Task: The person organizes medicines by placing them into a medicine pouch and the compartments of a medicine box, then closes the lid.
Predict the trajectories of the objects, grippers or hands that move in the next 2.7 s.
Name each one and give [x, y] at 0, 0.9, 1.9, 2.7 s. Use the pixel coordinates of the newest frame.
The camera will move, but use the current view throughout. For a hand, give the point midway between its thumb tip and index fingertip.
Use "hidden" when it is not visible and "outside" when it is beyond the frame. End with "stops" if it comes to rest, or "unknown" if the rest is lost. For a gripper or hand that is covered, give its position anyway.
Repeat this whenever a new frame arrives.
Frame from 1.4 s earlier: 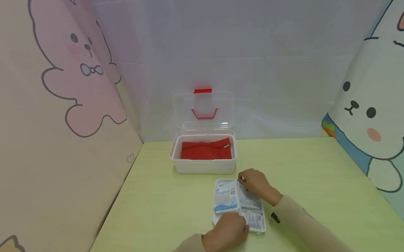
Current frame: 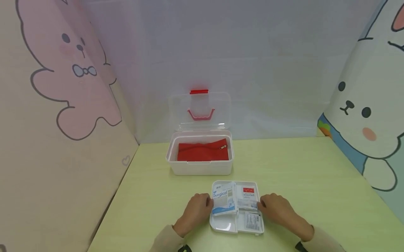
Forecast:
white compartment tray with medicine packets: [237, 206] [237, 206] [231, 194] [206, 160]
left hand: [211, 204] [210, 204] [201, 193] [178, 161]
right hand: [261, 208] [263, 206] [259, 193] [231, 158]

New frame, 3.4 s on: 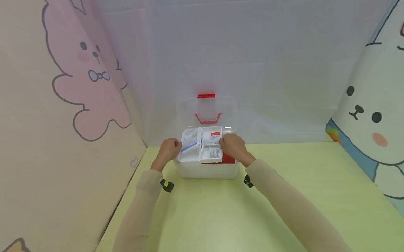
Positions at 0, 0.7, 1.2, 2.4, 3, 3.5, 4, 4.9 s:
right hand: [221, 144] [216, 142] [215, 143] [214, 145] [214, 148] [214, 146] [213, 146] [239, 141]

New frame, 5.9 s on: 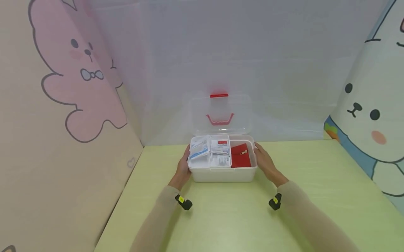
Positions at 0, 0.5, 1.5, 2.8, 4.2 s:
white medicine box with clear lid and red handle: [222, 161] [233, 163] [237, 166] stops
left hand: [189, 147] [198, 149] [197, 149] [195, 119] [197, 116]
right hand: [254, 144] [266, 146] [270, 146] [265, 116] [266, 113]

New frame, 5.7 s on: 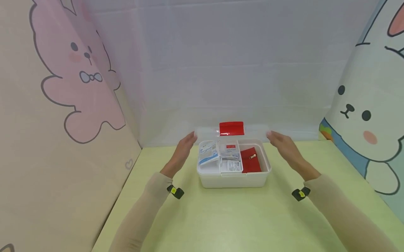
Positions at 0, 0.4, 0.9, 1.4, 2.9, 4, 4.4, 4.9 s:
left hand: [195, 134] [196, 141] [199, 152] [199, 159] stops
right hand: [268, 133] [268, 141] [264, 151] [265, 159] [267, 161] [239, 167] [240, 174] [240, 173]

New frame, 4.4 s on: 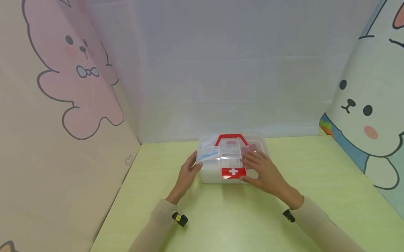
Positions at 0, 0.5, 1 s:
right hand: [240, 170] [240, 168] [252, 157]

